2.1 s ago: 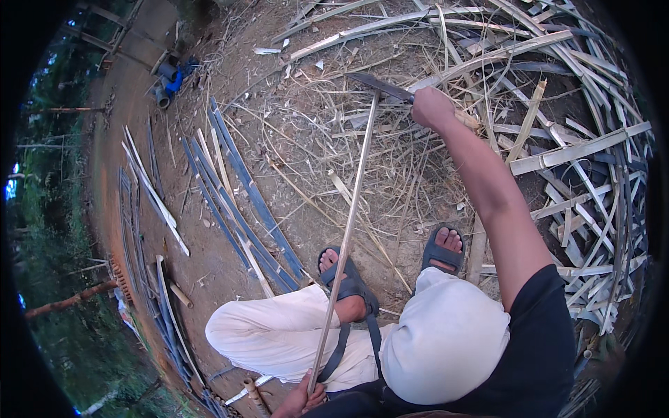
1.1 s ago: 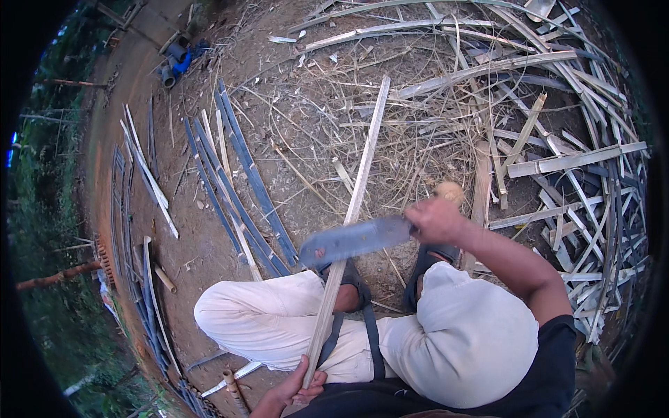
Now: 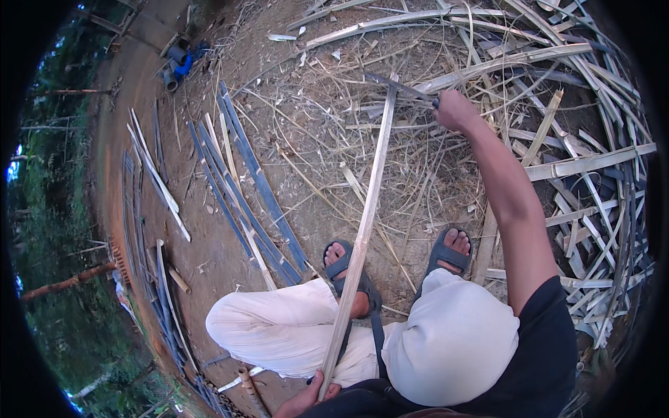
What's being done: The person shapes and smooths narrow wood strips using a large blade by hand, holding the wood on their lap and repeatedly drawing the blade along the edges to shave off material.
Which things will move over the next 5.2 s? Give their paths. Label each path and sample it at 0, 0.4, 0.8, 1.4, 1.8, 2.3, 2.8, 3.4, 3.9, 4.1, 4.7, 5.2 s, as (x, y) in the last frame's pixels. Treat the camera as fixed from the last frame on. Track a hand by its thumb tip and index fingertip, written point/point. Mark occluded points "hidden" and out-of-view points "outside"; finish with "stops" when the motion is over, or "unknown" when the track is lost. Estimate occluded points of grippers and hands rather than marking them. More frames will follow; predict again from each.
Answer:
machete with wooden handle: (420, 95) (394, 153) (422, 92) (389, 200) (392, 196) (417, 107) (405, 118) (401, 131) (409, 179) (412, 180) (410, 194) (415, 130)
long bamboo strip, pale on one side and dark on the other: (364, 232) (363, 233) (362, 233) (361, 233) (362, 234) (365, 232) (363, 233) (367, 238) (343, 222) (345, 195) (391, 167) (373, 200)
left hand: (317, 367)/(329, 396) (314, 366)/(328, 395) (315, 363)/(328, 392) (315, 365)/(329, 394) (316, 365)/(331, 394) (321, 365)/(335, 393) (321, 366)/(336, 392) (318, 368)/(334, 391) (307, 372)/(324, 391) (325, 333)/(346, 359) (369, 274)/(384, 296) (348, 313)/(360, 336)
right hand: (437, 112)/(443, 113) (425, 157)/(427, 150) (442, 112)/(443, 111) (422, 206)/(428, 194) (425, 190)/(429, 179) (436, 128)/(441, 124) (430, 128)/(430, 123) (424, 148)/(429, 143) (431, 216)/(439, 211) (438, 218)/(447, 212) (448, 204)/(458, 192) (441, 160)/(453, 148)

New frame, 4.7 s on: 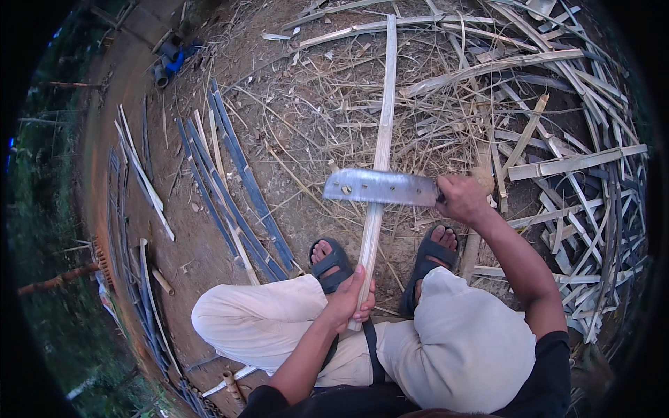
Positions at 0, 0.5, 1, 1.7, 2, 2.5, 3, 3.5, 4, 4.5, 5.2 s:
machete with wooden handle: (399, 189) (406, 127) (397, 138) (402, 118) (415, 108) (404, 131) (413, 117) (443, 142) stops
long bamboo strip, pale on one side and dark on the other: (382, 162) (363, 193) (358, 214) (352, 222) (358, 233) (353, 239) (350, 248) (289, 153) (356, 81) (228, 214) (235, 218)
left hand: (357, 267)/(372, 291) (336, 307)/(349, 331) (322, 341)/(335, 364) (311, 357)/(324, 378) (306, 374)/(315, 391) (306, 376)/(316, 392) (302, 378)/(314, 394) (312, 293)/(341, 315) (348, 210)/(378, 196) (79, 319)/(56, 256) (127, 324)/(166, 320)
right hand: (436, 200)/(446, 188) (430, 157)/(441, 147) (425, 160)/(433, 151) (423, 137)/(431, 130) (430, 131)/(438, 125) (433, 140)/(435, 139) (429, 135)/(434, 132) (441, 163)/(459, 152) (384, 153)/(380, 162) (370, 181)/(362, 159) (446, 180)/(463, 156)

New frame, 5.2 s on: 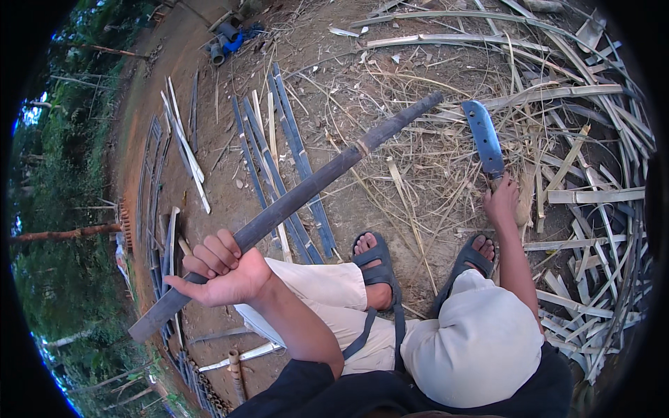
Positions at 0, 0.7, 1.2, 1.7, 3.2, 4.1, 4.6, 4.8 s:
machete with wooden handle: (491, 159) (494, 162) (455, 136) (402, 185) (390, 179) (434, 141) (447, 124) (451, 118)
long bamboo strip, pale on one side and dark on the other: (308, 189) (325, 213) (328, 218) (343, 229) (329, 210) (351, 193) (355, 176) (347, 176)
left hand: (164, 278)/(211, 281) (187, 311)/(234, 311) (192, 326)/(239, 322) (211, 355)/(258, 338) (190, 311)/(233, 316) (193, 320)/(235, 324) (179, 307)/(220, 314) (176, 295)/(211, 305)
right hand: (491, 193)/(509, 174) (490, 185)/(517, 171) (468, 196)/(477, 182) (444, 227)/(453, 211) (427, 218)/(435, 199) (454, 173)/(460, 168) (465, 148)/(468, 148) (467, 143)/(470, 143)

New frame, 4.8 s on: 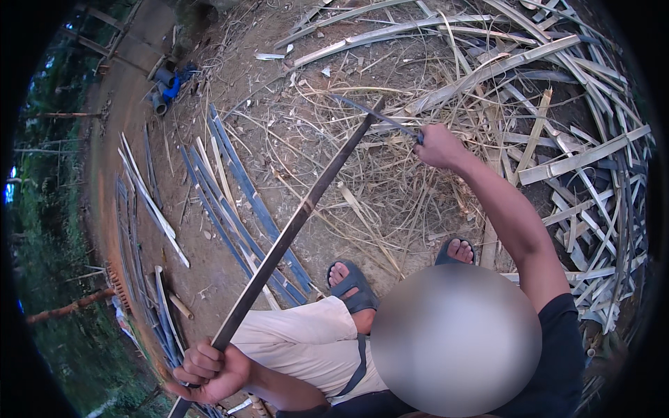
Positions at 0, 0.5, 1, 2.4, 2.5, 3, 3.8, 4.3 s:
machete with wooden handle: (397, 125) (394, 138) (374, 231) (324, 322) (342, 302) (404, 243) (450, 183) (419, 219)
long bamboo strip, pale on one side and dark on the other: (291, 232) (277, 232) (281, 278) (266, 372) (270, 364) (294, 335) (313, 313) (231, 326)
left hand: (167, 384)/(200, 384) (157, 370)/(181, 353) outside outside outside outside outside (129, 417)/(127, 392)
right hand: (421, 146)/(425, 145) (408, 165)/(416, 164) (413, 261)/(420, 246) (371, 348)/(382, 332) (382, 337)/(392, 321) (421, 283)/(429, 275) (459, 216)/(466, 213) (423, 254)/(435, 252)

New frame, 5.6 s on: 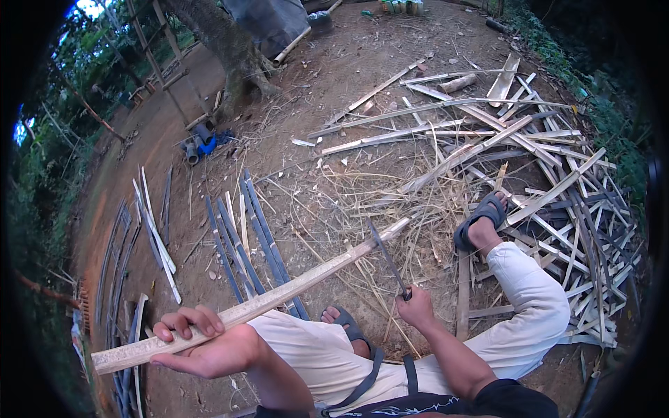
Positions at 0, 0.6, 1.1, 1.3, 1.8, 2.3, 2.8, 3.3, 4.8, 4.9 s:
machete with wooden handle: (394, 270) (336, 309) (407, 259) (396, 256) (415, 241) (419, 260) (408, 265) (408, 265) (414, 265) (414, 265)
long bamboo strip, pale on one side and dark on the other: (284, 293) (290, 295) (301, 283) (296, 284) (293, 282) (227, 289) (219, 202) (330, 175) (261, 262) (267, 266)
left hand: (146, 360)/(166, 332) (146, 371)/(170, 340) (141, 362)/(166, 333) (142, 361)/(166, 334) (144, 352)/(166, 327) (120, 331)/(136, 304) (32, 115)/(50, 115) (258, 157)/(291, 169) (184, 272)/(220, 282) (195, 271)/(235, 279)
right hand: (392, 300)/(398, 296) (374, 317)/(381, 309) (406, 288)/(414, 285) (407, 285)/(413, 281) (415, 264)/(423, 266) (418, 281)/(433, 272) (372, 270)/(374, 260) (382, 278)/(385, 284) (418, 296)/(432, 279) (416, 298)/(429, 282)

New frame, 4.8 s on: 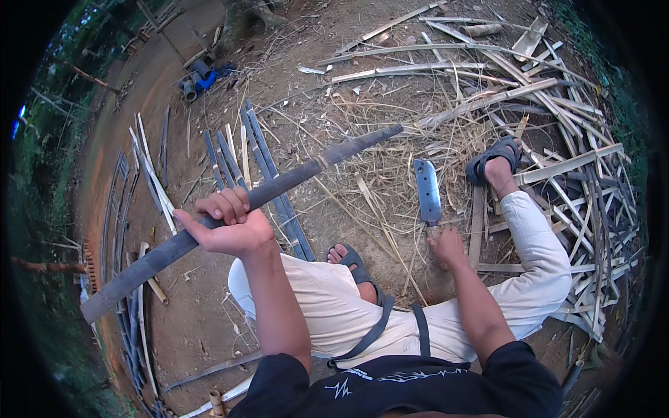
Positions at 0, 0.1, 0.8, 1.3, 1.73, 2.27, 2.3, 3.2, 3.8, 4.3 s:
machete with wooden handle: (430, 205) (429, 205) (400, 186) (379, 198) (370, 208) (361, 209) (375, 195) (332, 218) (395, 190) (373, 208)
long bamboo strip, pale on one side and dark on the other: (270, 190) (277, 196) (294, 215) (290, 217) (306, 213) (308, 212) (303, 214) (299, 210) (314, 217) (317, 219)
left hand: (178, 209)/(220, 218) (190, 207)/(238, 213) (135, 337)/(175, 297) (135, 330)/(177, 306) (146, 347)/(184, 313) (151, 355)/(189, 316) (149, 349)/(186, 313) (142, 338)/(178, 308) (189, 383)/(206, 338) (187, 377)/(205, 338)
right hand: (432, 238)/(447, 222) (429, 241)/(443, 226) (404, 240)/(420, 224) (408, 249)/(411, 238) (413, 246)/(416, 232) (407, 242)/(409, 229) (411, 236)/(414, 222) (398, 249)/(398, 232) (418, 245)/(420, 229) (415, 236)/(416, 221)

